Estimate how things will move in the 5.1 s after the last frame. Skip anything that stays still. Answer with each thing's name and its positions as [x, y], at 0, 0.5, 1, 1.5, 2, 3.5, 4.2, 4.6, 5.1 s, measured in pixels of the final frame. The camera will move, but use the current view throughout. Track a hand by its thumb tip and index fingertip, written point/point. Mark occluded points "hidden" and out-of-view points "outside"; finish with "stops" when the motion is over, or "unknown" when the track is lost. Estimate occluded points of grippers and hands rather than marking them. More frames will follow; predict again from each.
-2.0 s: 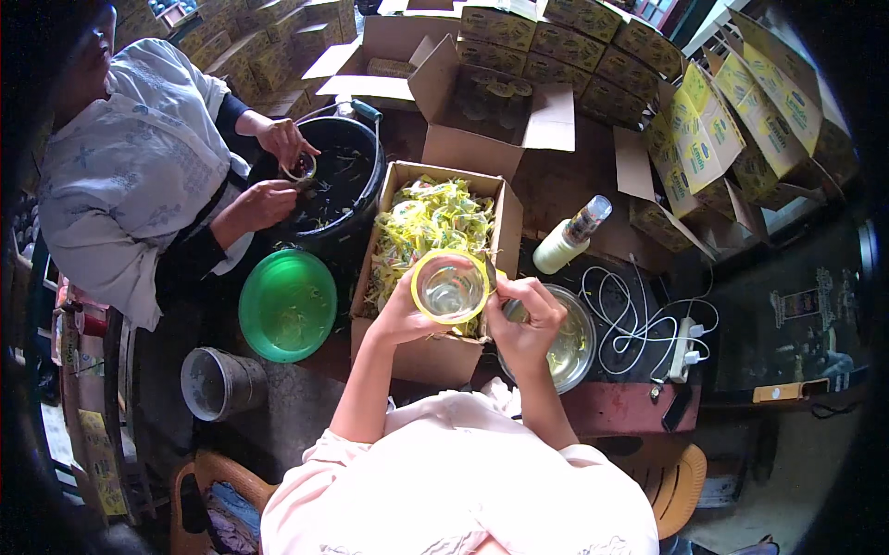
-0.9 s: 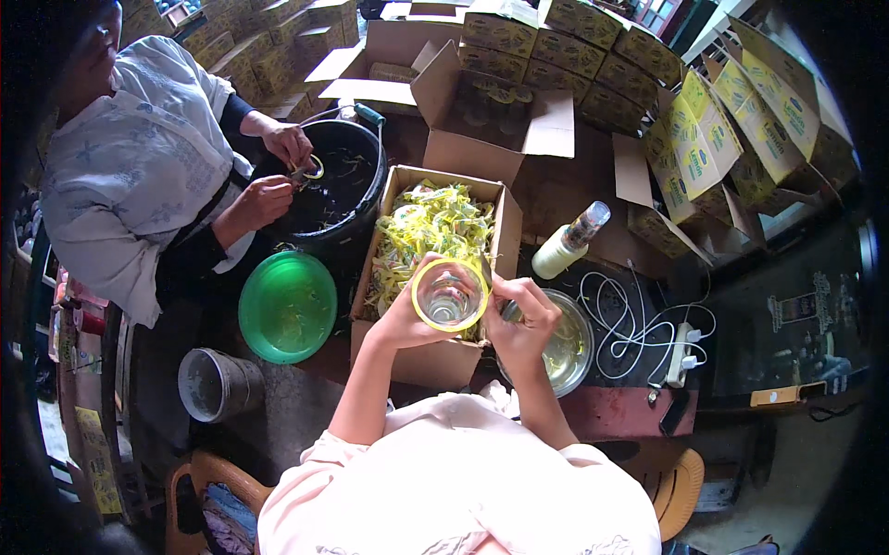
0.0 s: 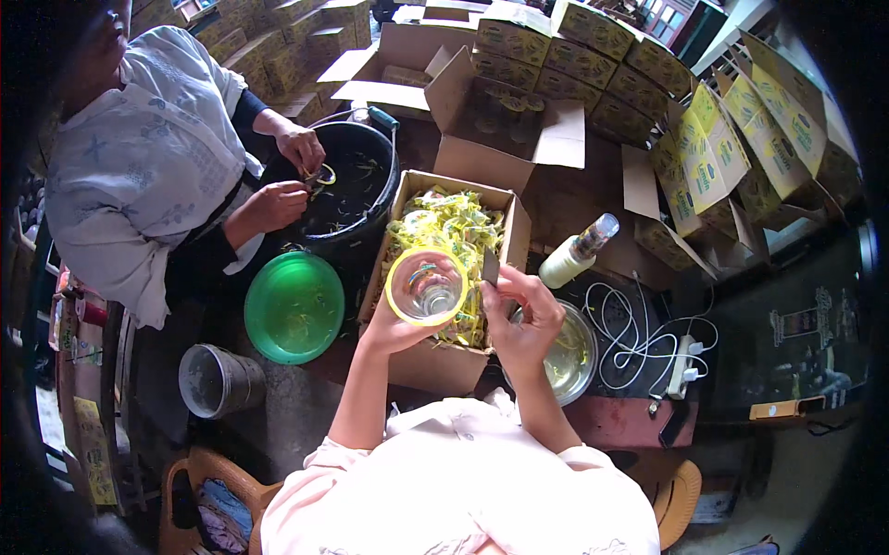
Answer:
clear printed plastic cup with yellow rim: [428, 289] [443, 295] [450, 303] [441, 300] [438, 308] [431, 314] [488, 334] [459, 298] [430, 272]
small metal blade: [490, 268] [489, 280] [486, 272] [487, 284] [487, 296] [526, 303] [559, 330] [539, 328] [521, 318]
left hand: [456, 321]/[435, 254] [466, 328]/[453, 263] [469, 339]/[469, 277] [460, 341]/[452, 270] [458, 343]/[437, 277] [420, 313]/[427, 253] [439, 299]/[482, 277] [483, 336]/[443, 248] [437, 315]/[403, 221]
right hand: [486, 287]/[500, 262] [488, 299]/[494, 286] [490, 293]/[495, 278] [478, 289]/[472, 270] [489, 309]/[493, 296] [522, 315]/[526, 306] [557, 346]/[561, 336] [537, 342]/[540, 332] [518, 329]/[523, 319]

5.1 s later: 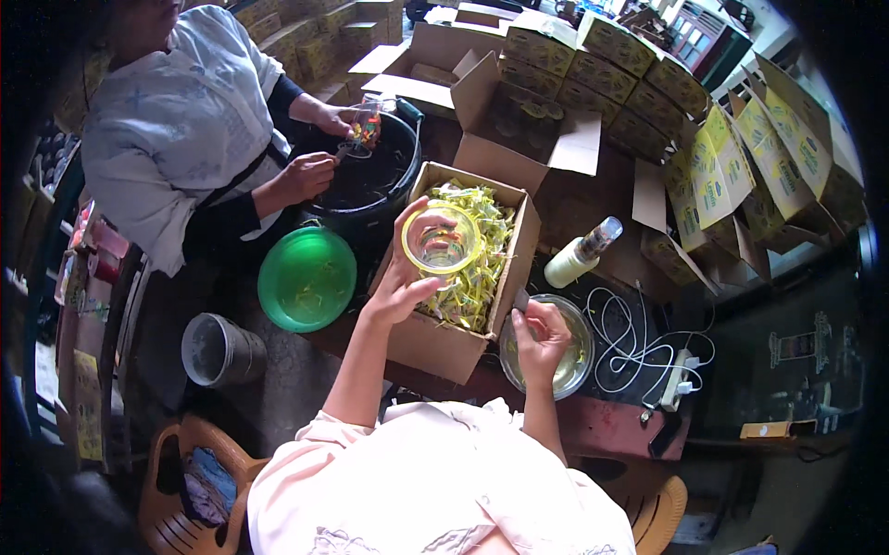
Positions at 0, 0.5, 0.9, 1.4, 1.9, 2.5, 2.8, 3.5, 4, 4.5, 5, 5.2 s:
clear printed plastic cup with yellow rim: [440, 243] [424, 242] [377, 193] [350, 200] [343, 209] [540, 218] [607, 217] [586, 235] [604, 233] stops
small metal blade: [521, 301] [509, 298] [501, 305] [507, 325] [521, 335] [562, 361] [586, 372] [599, 381] [585, 371] [560, 349] stops
left hand: [444, 281]/[421, 197] [429, 247]/[409, 201] [353, 184]/[383, 173] [329, 200]/[360, 179] [324, 209]/[353, 191] [537, 227]/[528, 209] [599, 210]/[604, 173] [587, 245]/[599, 219] [707, 361]/[690, 307] outside [515, 191]/[537, 174] [530, 164]/[518, 161]
right hand: [517, 311]/[523, 302] [504, 309]/[510, 301] [499, 316]/[504, 309] [505, 334]/[509, 327] [520, 348]/[524, 341] [560, 372]/[565, 366] [583, 383]/[587, 376] [596, 390]/[600, 385] [584, 379]/[588, 373] [561, 351]/[564, 344] [553, 353]/[561, 339] [563, 362]/[571, 349]

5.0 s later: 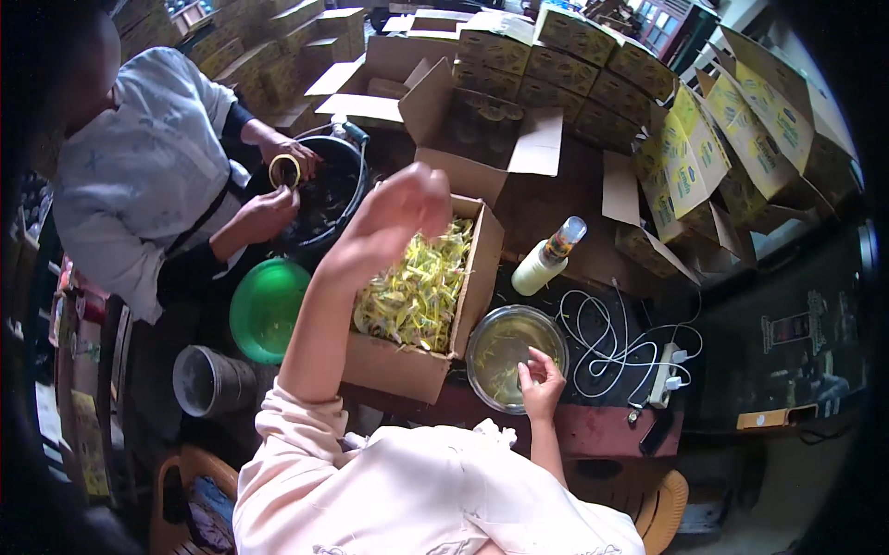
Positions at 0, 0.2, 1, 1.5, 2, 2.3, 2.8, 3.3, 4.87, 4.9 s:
plastic cup with yellow lemon-label lid: hidden hidden hidden hidden hidden [473, 137] [477, 152] [470, 162] [367, 338] [364, 338]
small metal blade: [522, 366] [527, 361] [546, 341] [544, 340] [547, 341] [550, 337] [554, 338] [546, 340] hidden hidden
left hand: [400, 233]/[439, 202] [473, 175]/[463, 173] [449, 185]/[461, 168] [459, 197]/[462, 189] [474, 157]/[459, 139] [480, 161]/[480, 131] [477, 167]/[479, 137] [472, 151]/[450, 138] [379, 336]/[360, 302] [379, 335]/[359, 303]
right hand: [522, 367]/[529, 351] [533, 374]/[541, 361] [546, 348]/[553, 339] [543, 350]/[549, 341] [545, 350]/[553, 340] [549, 344]/[557, 337] [552, 343]/[560, 334] [543, 349]/[553, 339] [514, 353]/[518, 332] [515, 354]/[518, 331]

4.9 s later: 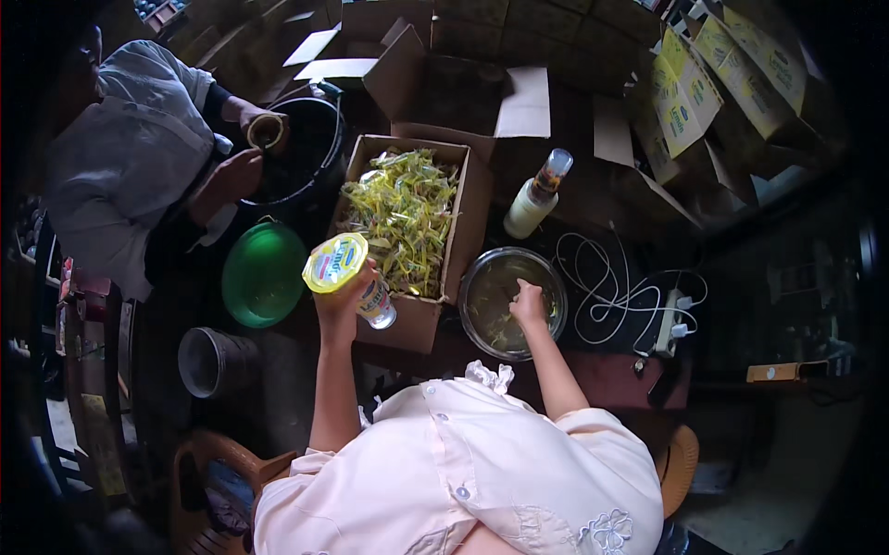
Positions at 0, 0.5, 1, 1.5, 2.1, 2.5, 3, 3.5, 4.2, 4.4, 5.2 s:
plastic cup with yellow lemon-label lid: [351, 279] [358, 266] [356, 289] [343, 293] [356, 294] [358, 296] [354, 310] [334, 315] [326, 244] [347, 225] [367, 210]
small metal blade: hidden hidden hidden hidden hidden hidden hidden hidden [535, 299] [515, 252] [354, 194]
left hand: [365, 273]/[346, 244] [386, 269]/[359, 236] [379, 282]/[352, 255] [353, 291]/[344, 261] [359, 290]/[357, 258] [360, 294]/[357, 259] [358, 309]/[344, 279] [337, 319]/[326, 289] [353, 265]/[320, 219] [377, 246]/[338, 203] [399, 219]/[353, 188]
right hand: [515, 302]/[518, 279] [546, 300]/[545, 271] [547, 304]/[546, 277] [546, 305]/[553, 276] [531, 315]/[531, 287] [525, 312]/[525, 286] [534, 316]/[532, 291] [530, 315]/[528, 292] [529, 310]/[539, 289] [521, 271]/[527, 247] [379, 209]/[364, 190]

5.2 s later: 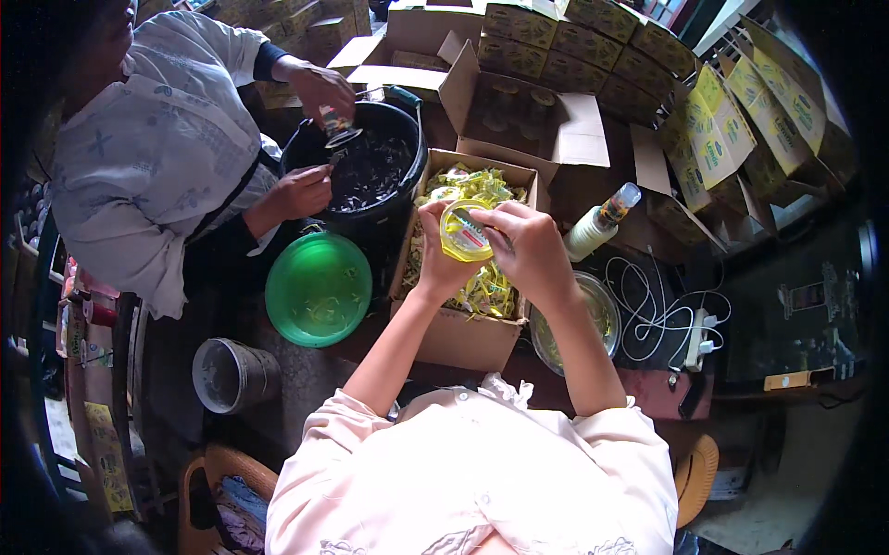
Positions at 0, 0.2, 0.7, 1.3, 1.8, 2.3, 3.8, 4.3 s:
plastic cup with yellow lemon-label lid: [465, 233] [465, 229] [466, 221] [461, 216] [467, 227] [468, 227] [435, 213] [357, 173]
small metal blade: [465, 216] [463, 214] [468, 207] [481, 219] [471, 210] [459, 212] [496, 209] [527, 257]
left hand: [495, 243]/[452, 208] [494, 239]/[450, 204] [496, 232]/[452, 195] [491, 230]/[446, 192] [479, 258]/[468, 191] [476, 264]/[474, 195] [452, 249]/[437, 186] [382, 167]/[361, 143]
right hand: [491, 234]/[478, 214] [490, 231]/[474, 211] [486, 222]/[473, 207] [512, 231]/[496, 222] [504, 220]/[483, 207] [494, 224]/[471, 211] [530, 220]/[507, 208] [542, 270]/[534, 247]

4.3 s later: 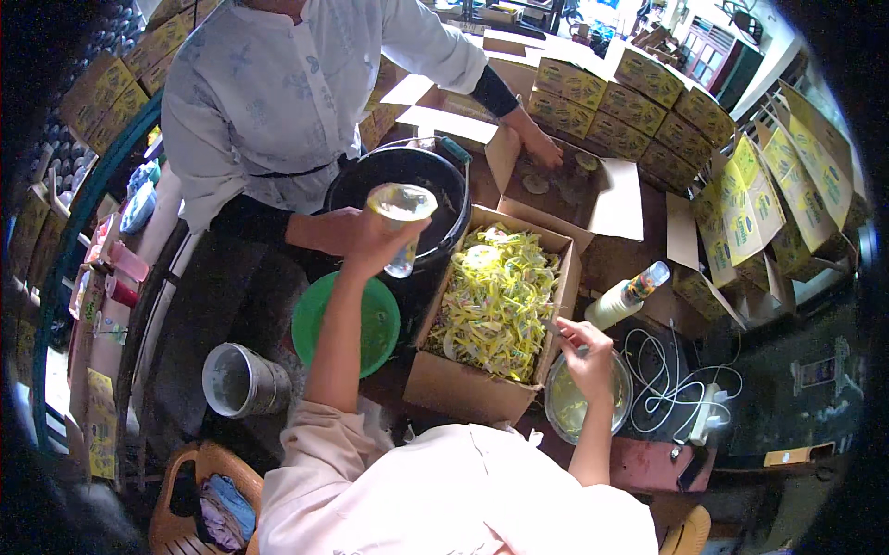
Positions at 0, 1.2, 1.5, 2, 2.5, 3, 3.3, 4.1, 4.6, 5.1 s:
plastic cup with yellow lemon-label lid: [400, 225] [373, 206] [370, 204] [382, 206] [390, 213] [395, 205] [405, 226] [411, 233] [419, 224] [414, 235]
small metal blade: [551, 327] [542, 354] [537, 352] [538, 354] [538, 355] [538, 355] [537, 354] [538, 351] stops
left hand: [425, 223]/[407, 194] [394, 238]/[388, 212] [387, 233]/[395, 196] [395, 237]/[392, 211] [406, 232]/[406, 191] [397, 233]/[394, 213] [398, 254]/[392, 238] [419, 245]/[412, 237] [408, 244]/[405, 236] [410, 254]/[406, 244]
right hand: [564, 341]/[560, 319] [553, 366]/[551, 346] [550, 367]/[549, 347] [549, 366]/[547, 348] [550, 369]/[548, 350] [549, 367]/[547, 349] [548, 366]/[547, 348] [555, 364]/[554, 345] stops

